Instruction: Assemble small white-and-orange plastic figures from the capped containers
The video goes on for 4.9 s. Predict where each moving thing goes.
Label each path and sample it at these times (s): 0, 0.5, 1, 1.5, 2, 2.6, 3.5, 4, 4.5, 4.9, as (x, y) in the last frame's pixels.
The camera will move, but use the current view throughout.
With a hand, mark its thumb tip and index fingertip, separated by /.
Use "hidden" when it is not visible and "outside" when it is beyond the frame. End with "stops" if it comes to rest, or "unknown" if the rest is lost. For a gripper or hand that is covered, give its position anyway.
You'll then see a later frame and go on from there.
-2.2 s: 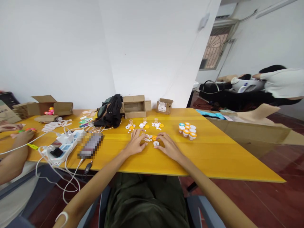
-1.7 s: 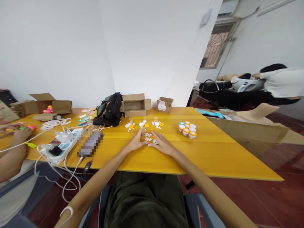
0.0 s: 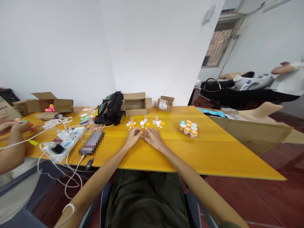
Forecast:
pile of white and orange plastic parts: (146, 135) hidden hidden hidden (118, 134) stops
left hand: (143, 132)/(141, 132) (138, 127)/(138, 128) (130, 138)/(132, 137) (129, 140)/(130, 139) (130, 141)/(132, 143) (133, 144)/(129, 138) (133, 143)/(128, 135) (121, 140)/(121, 133) (117, 140)/(119, 138) (117, 140)/(118, 136)
right hand: (142, 137)/(144, 137) (136, 139)/(139, 138) (113, 139)/(115, 139) (107, 137)/(110, 135) (121, 125)/(119, 130) (124, 121)/(122, 127) (143, 143)/(138, 143) (151, 148)/(145, 147) (151, 148)/(145, 149) (156, 143)/(151, 141)

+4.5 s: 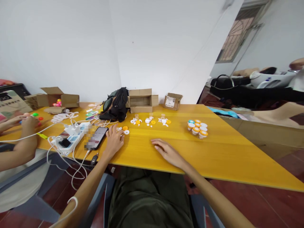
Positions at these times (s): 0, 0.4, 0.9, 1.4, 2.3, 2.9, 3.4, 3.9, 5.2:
small clear plastic container: (195, 131) (195, 131) (195, 131) (175, 138) (158, 135) (157, 136) (155, 135) (158, 134) (158, 135)
orange container cap: (196, 129) (196, 129) (195, 129) (175, 136) (156, 133) (155, 135) (154, 135) (157, 134) (157, 135)
left hand: (121, 136)/(123, 134) (121, 136)/(122, 132) (140, 138)/(142, 137) (155, 133)/(155, 133) (160, 136)/(158, 134) (157, 139)/(156, 136) (157, 139)/(154, 137) (146, 134)/(149, 133) (146, 131)/(143, 129)
right hand: (155, 146)/(149, 146) (160, 142)/(155, 139) (193, 132)/(192, 127) (173, 138)/(174, 136) (157, 137)/(158, 135) (156, 135)/(156, 135) (154, 134)/(152, 133) (157, 133)/(154, 130) (157, 133)/(154, 130)

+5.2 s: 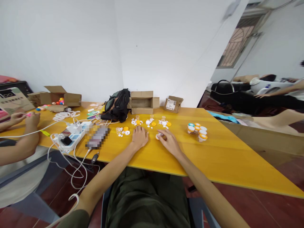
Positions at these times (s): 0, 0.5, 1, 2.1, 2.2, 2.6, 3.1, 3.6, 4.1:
left hand: (146, 133)/(143, 131) (155, 141)/(156, 137) (158, 139)/(157, 138) (158, 141)/(157, 138) (158, 141)/(157, 138) (157, 141)/(156, 139) (157, 142)/(156, 139) (155, 138)/(157, 130) (142, 128)/(139, 126)

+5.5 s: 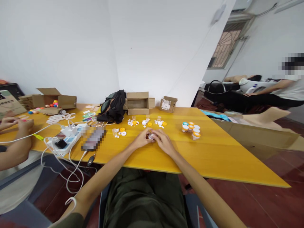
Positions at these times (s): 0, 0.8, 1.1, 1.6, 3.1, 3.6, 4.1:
left hand: (156, 142)/(154, 132) (157, 143)/(154, 132) (157, 143)/(154, 132) (157, 143)/(154, 132) (156, 137)/(155, 131) (156, 135)/(156, 134) (155, 134)/(155, 136)

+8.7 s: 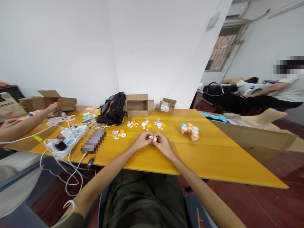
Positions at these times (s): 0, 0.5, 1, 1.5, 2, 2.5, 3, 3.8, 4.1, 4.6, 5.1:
right hand: (150, 141)/(152, 140) (152, 141)/(153, 141) (151, 141)/(152, 139) (151, 142)/(150, 139) (152, 141)/(150, 139) (151, 141)/(149, 139) (149, 140)/(148, 139) (155, 136)/(153, 134) (158, 140)/(156, 138) (154, 139)/(153, 141) (154, 141)/(153, 143)

